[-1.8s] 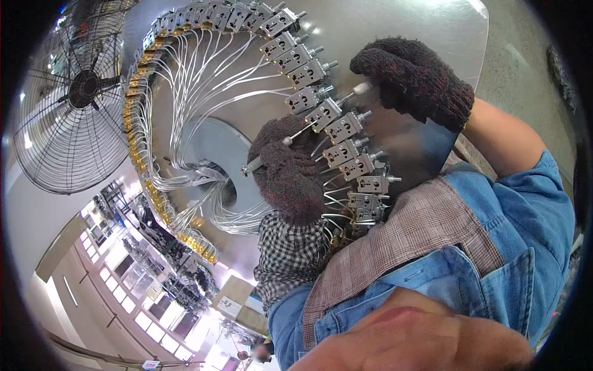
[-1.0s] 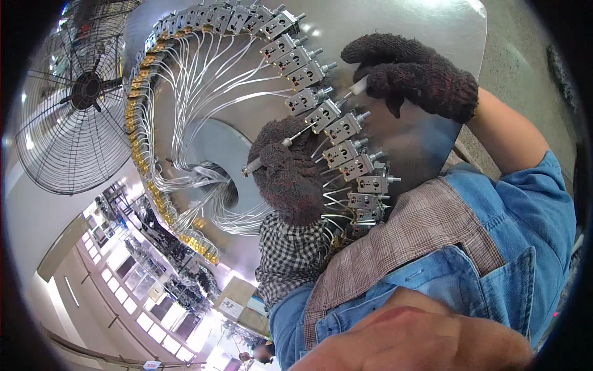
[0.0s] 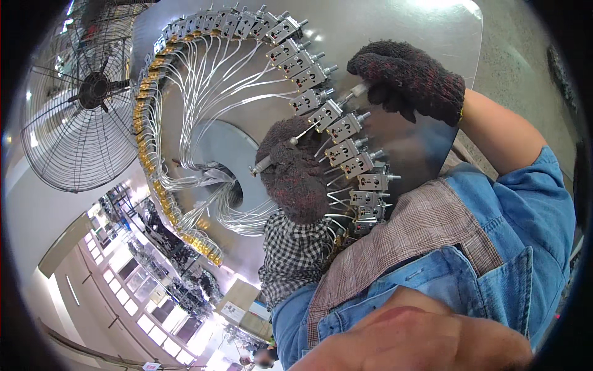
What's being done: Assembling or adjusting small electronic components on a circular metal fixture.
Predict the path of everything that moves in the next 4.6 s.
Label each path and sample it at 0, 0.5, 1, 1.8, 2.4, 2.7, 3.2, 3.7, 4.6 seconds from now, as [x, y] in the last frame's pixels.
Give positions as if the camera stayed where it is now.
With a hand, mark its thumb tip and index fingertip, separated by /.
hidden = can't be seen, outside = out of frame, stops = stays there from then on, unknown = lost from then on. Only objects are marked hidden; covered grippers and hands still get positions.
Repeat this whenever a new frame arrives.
grey-handled screwdriver with metal end cap: [277, 154] [275, 154] [276, 154] [277, 152] [290, 160] stops
white-handled screwdriver: [359, 90] [359, 91] [359, 91] [361, 88] [390, 100] [386, 107] [383, 112] [384, 106] [382, 111]
left hand: [281, 151]/[290, 124] [273, 153]/[281, 128] [272, 148]/[284, 124] [275, 149]/[286, 123] [287, 165]/[291, 137] [285, 162]/[293, 138] [298, 161]/[294, 140] [291, 159]/[292, 137] [287, 161]/[299, 141]
right hand: [362, 60]/[362, 75] [368, 68]/[354, 67] [366, 65]/[359, 71] [370, 74]/[355, 64] [406, 84]/[385, 65] [403, 89]/[381, 71] [402, 102]/[380, 79] stops

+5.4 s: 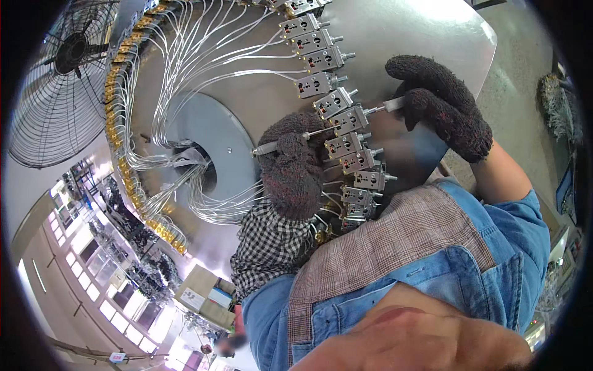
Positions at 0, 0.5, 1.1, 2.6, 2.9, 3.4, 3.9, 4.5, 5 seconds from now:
grey-handled screwdriver with metal end cap: [288, 142] [288, 142] [288, 145] [289, 148] [291, 161] stops
white-handled screwdriver: [394, 105] [394, 109] [394, 108] [403, 114] [394, 127] [390, 132] [389, 129] stops
left hand: [289, 139]/[306, 117] [286, 137]/[314, 120] [282, 147]/[300, 127] [284, 143]/[294, 126] [289, 158]/[296, 139] [292, 154]/[298, 134] [291, 154]/[304, 138] [287, 158]/[297, 137] [283, 152]/[294, 132]
right hand: [416, 86]/[394, 68] [413, 97]/[395, 72] [414, 93]/[395, 73] [422, 102]/[407, 80] [414, 119]/[400, 91] [408, 130]/[397, 98] [405, 127]/[397, 96] [403, 124]/[393, 100] [399, 116]/[386, 99]

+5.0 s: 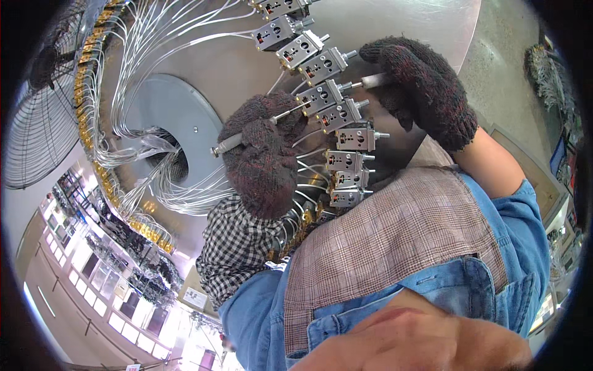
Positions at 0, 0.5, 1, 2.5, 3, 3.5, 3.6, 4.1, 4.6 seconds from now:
grey-handled screwdriver with metal end cap: [257, 129] [256, 129] [255, 128] [271, 145] [268, 146] [269, 147] [270, 146] [265, 144] [270, 145]
white-handled screwdriver: [372, 82] [374, 81] [371, 80] [384, 96] [381, 98] stops
left hand: [247, 119]/[261, 97] [251, 126]/[262, 100] [253, 127]/[262, 99] [263, 148]/[272, 116] [257, 146]/[275, 118] [268, 149]/[281, 119] [268, 147]/[281, 118] [252, 143]/[270, 117] [258, 147]/[272, 116]
right hand: [387, 66]/[369, 50] [392, 65]/[371, 44] [388, 52]/[367, 48] [404, 85]/[386, 51] [400, 85]/[382, 59] [393, 75]/[372, 62] [392, 69]/[372, 63] [399, 76]/[375, 52] [396, 71]/[374, 62]

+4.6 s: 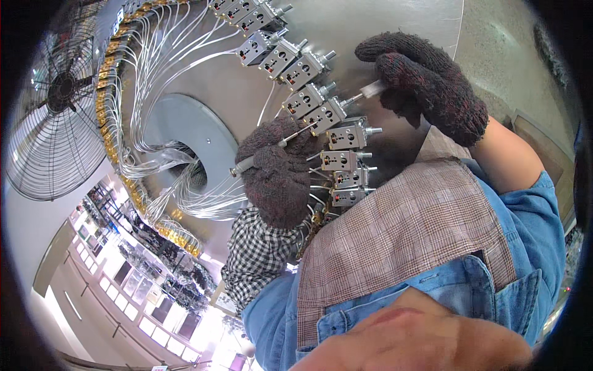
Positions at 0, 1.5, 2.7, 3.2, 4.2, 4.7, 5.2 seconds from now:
grey-handled screwdriver with metal end cap: [270, 151] [287, 150] [285, 148] stops
white-handled screwdriver: [372, 89] [410, 135] [405, 133] [396, 131] stops
left hand: [257, 154]/[272, 124] [275, 153]/[291, 129] [272, 147]/[287, 127] [282, 143]/[295, 124] [274, 146]/[296, 126] stops
right hand: [384, 61]/[365, 56] [431, 143]/[410, 132] [419, 144]/[409, 108] [421, 136]/[403, 113] [417, 138]/[402, 109] [415, 135]/[400, 104] [420, 132]/[405, 94]

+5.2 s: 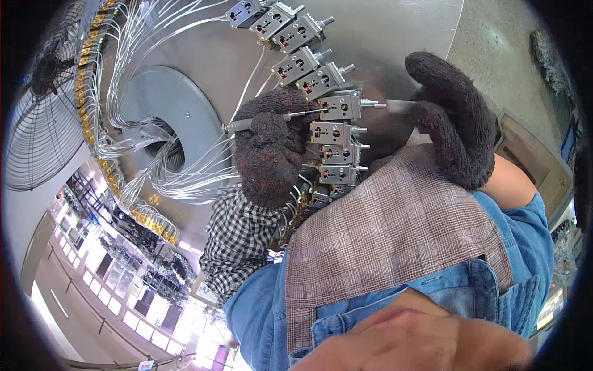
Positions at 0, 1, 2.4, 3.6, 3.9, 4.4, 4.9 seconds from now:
grey-handled screwdriver with metal end cap: [272, 119] [272, 118] [166, 141] [187, 98] [177, 112] [230, 16] [230, 4]
white-handled screwdriver: [400, 107] [396, 107] [355, 127] outside outside outside outside
circular fixture with ring of wired metal components: [170, 133] [170, 133] [163, 148] [168, 132] [160, 130] [154, 126] [154, 126]
left hand: [264, 117]/[284, 95] [267, 113]/[281, 96] [184, 129]/[194, 102] [196, 76]/[182, 68] [192, 70]/[182, 61] [229, 8]/outside outside
right hand: [427, 108]/[412, 68] [422, 105]/[404, 74] [376, 150]/[352, 121] outside outside outside outside

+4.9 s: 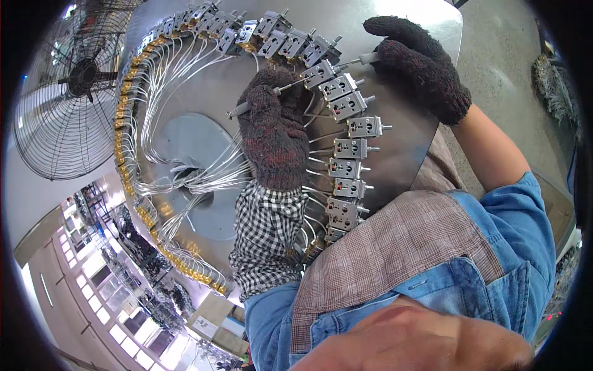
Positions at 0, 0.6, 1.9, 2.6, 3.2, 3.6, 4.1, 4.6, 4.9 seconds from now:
grey-handled screwdriver with metal end cap: [264, 97] [265, 92] [261, 75] [255, 68] [254, 56] [254, 49] [272, 50] [277, 39] [278, 37]
white-handled screwdriver: [369, 58] [367, 52] [374, 39] [374, 23] [377, 15] [392, 4] [413, 23] [414, 17] [414, 14]
left hand: [263, 90]/[273, 73] [251, 83]/[276, 71] [255, 66]/[273, 50] [242, 56]/[275, 45] [242, 44]/[274, 34] [246, 34]/[279, 27] [265, 42]/[283, 27] [270, 32]/[284, 18] [269, 28]/[285, 17]
right hand: [387, 47]/[370, 29] [385, 38]/[364, 21] [388, 17]/[368, 7] [388, 1]/outside outside outside [437, 9]/outside [437, 2]/outside [434, 0]/outside

